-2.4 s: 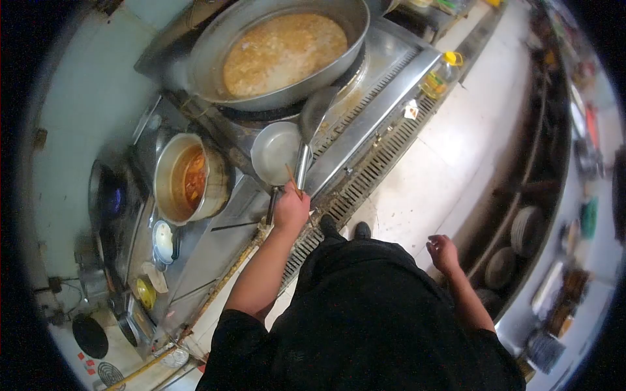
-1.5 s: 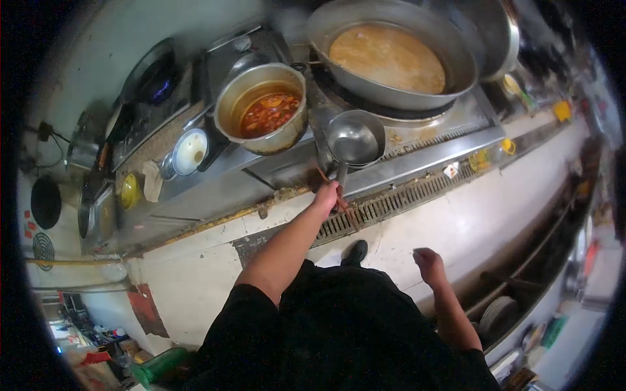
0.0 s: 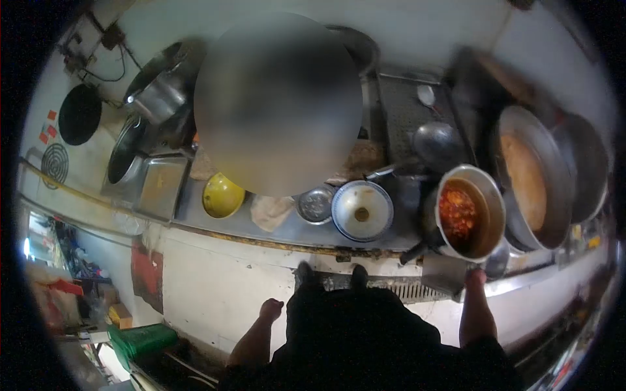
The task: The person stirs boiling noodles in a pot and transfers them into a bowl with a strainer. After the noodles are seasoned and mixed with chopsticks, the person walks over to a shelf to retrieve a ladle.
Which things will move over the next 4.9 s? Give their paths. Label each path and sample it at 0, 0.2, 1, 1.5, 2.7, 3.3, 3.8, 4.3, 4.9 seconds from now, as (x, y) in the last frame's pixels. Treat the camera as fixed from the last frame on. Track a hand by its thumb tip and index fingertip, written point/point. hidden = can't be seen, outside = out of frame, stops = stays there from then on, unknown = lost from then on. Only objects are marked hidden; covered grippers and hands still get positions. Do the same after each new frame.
left hand: (284, 303)/(279, 307) (279, 285)/(276, 286) (277, 162)/(274, 156) (286, 118)/(282, 113) (284, 120)/(284, 111) (284, 161)/(285, 148) (229, 294)/(230, 295) (257, 351)/(258, 351) (160, 327)/(169, 330)
right hand: (466, 273)/(472, 270) (473, 271)/(472, 268) (452, 300)/(449, 300) (402, 368)/(397, 368) (404, 347)/(401, 347) (399, 319)/(395, 319) (360, 281)/(363, 282) (290, 266)/(292, 266) (164, 279)/(169, 277)

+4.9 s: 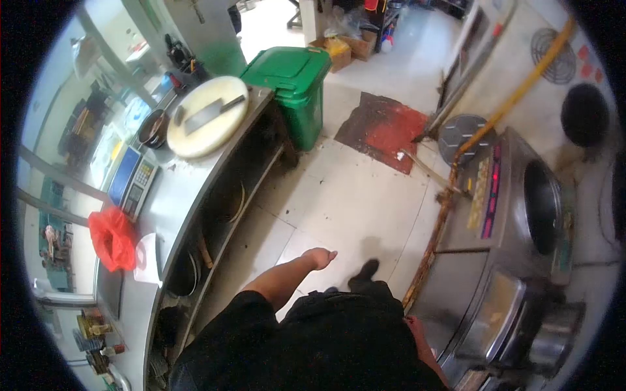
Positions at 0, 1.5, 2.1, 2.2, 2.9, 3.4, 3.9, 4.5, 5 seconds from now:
left hand: (336, 257)/(327, 259) (322, 20)/(316, 23) outside outside (181, 49)/(180, 53) (154, 90)/(156, 92) (109, 154)/(112, 157) (89, 212)/(92, 213) (63, 290)/(65, 291)
right hand: (404, 318)/(404, 318) (379, 27)/(380, 29) outside outside (195, 36)/(194, 36) (153, 73)/(153, 71) (100, 133)/(100, 133) (69, 209)/(70, 208) (69, 241)/(69, 237)

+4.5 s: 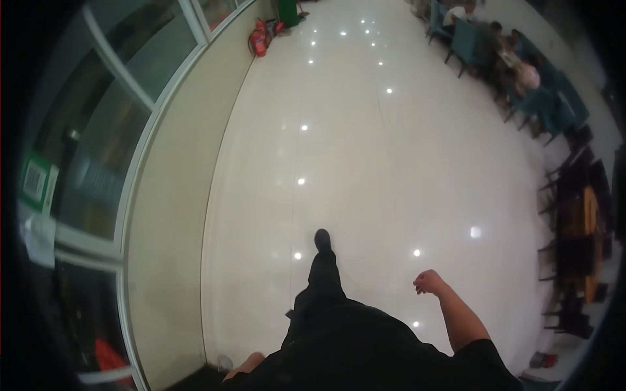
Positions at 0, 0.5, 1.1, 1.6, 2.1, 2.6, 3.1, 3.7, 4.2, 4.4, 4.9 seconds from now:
left hand: (272, 354)/(267, 354) (302, 72)/(302, 73) (297, 59)/(294, 61) (333, 17)/(330, 19) outside outside/(363, 0) outside outside outside stops
right hand: (416, 282)/(417, 285) (406, 171)/(413, 180) (380, 44)/(382, 46) (388, 25)/(389, 26) (391, 10)/(392, 11) (405, 1)/(406, 2) outside (437, 4)/(437, 5) (438, 6)/(439, 7) (440, 8)/(442, 8) (444, 9)/(445, 10)

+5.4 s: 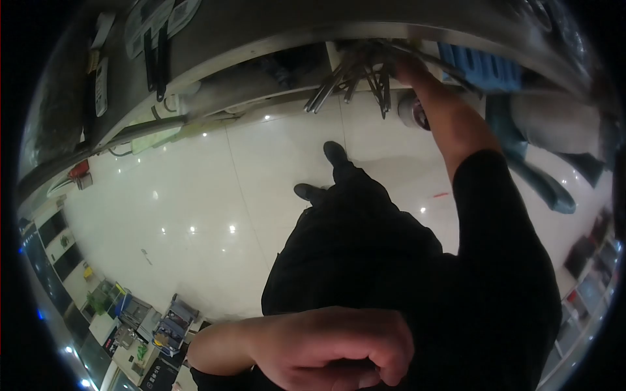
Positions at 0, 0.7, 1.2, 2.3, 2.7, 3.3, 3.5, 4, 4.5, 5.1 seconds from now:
small steel soup ladle: (428, 61) (426, 52) (433, 76) (487, 329) (515, 317) (547, 299) (559, 289) (569, 285) (583, 263) (592, 255)
left hand: (382, 384)/(391, 387) outside (255, 297)/(256, 278) (502, 320)/(506, 321) (526, 304)/(529, 303) (552, 284)/(551, 282) (562, 274)/(561, 273) (572, 275)/(573, 272) (584, 254)/(583, 252) (593, 248)/(593, 247)
right hand: (397, 71)/(397, 64) (430, 56)/(420, 43) (468, 110)/(468, 109) (468, 341)/(470, 341) (499, 335)/(499, 333) (547, 314)/(547, 312) (560, 303)/(561, 301) (569, 294)/(569, 293) (585, 273)/(585, 271) (594, 262)/(594, 261)

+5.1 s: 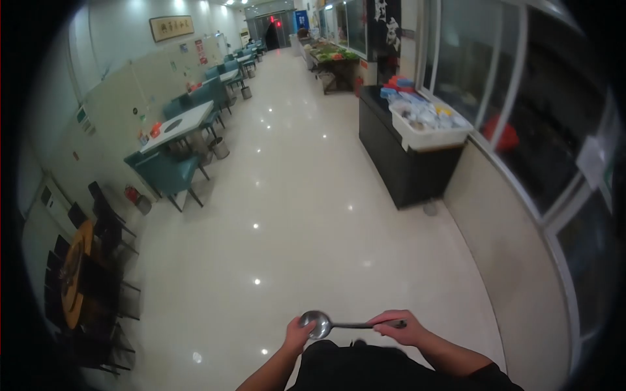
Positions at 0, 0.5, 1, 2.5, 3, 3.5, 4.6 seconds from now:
door curtain panel: (393, 37) (393, 37) (393, 37) (411, 45) hidden hidden hidden
small steel soup ladle: (349, 326) (331, 147) (315, 97) (392, 49) (437, 56) (451, 67) (495, 94)
left hand: (315, 322)/(312, 320) (312, 156)/(312, 159) (302, 108)/(304, 110) (393, 51)/(396, 48) (408, 43)/(407, 42) (447, 70)/(450, 72) (507, 111)/(508, 113)
right hand: (377, 329)/(371, 323) (340, 135)/(339, 134) (323, 84)/(321, 84) (392, 49)/(397, 48) (437, 52)/(438, 52) (451, 65)/(452, 66) (493, 92)/(494, 93)

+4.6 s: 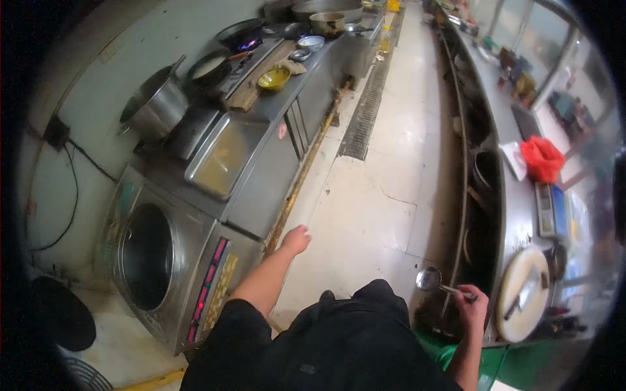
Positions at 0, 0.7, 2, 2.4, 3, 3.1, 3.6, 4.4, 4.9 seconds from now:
small steel soup ladle: (446, 288) (411, 95) (369, 45) (358, 45) (370, 51) (375, 51) (410, 48) (440, 40) (466, 45)
left hand: (309, 239)/(305, 233) (311, 140)/(308, 142) (284, 94)/(286, 95) (295, 85)/(303, 87) (321, 113)/(320, 113) (322, 107)/(321, 108) (356, 85)/(352, 89) (383, 53)/(379, 55) (422, 59)/(422, 62)
right hand: (459, 293)/(461, 289) (418, 94)/(418, 94) (375, 41)/(374, 41) (364, 41)/(365, 42) (375, 46)/(377, 48) (380, 47)/(382, 48) (414, 45)/(416, 47) (441, 39)/(442, 42) (470, 46)/(471, 48)

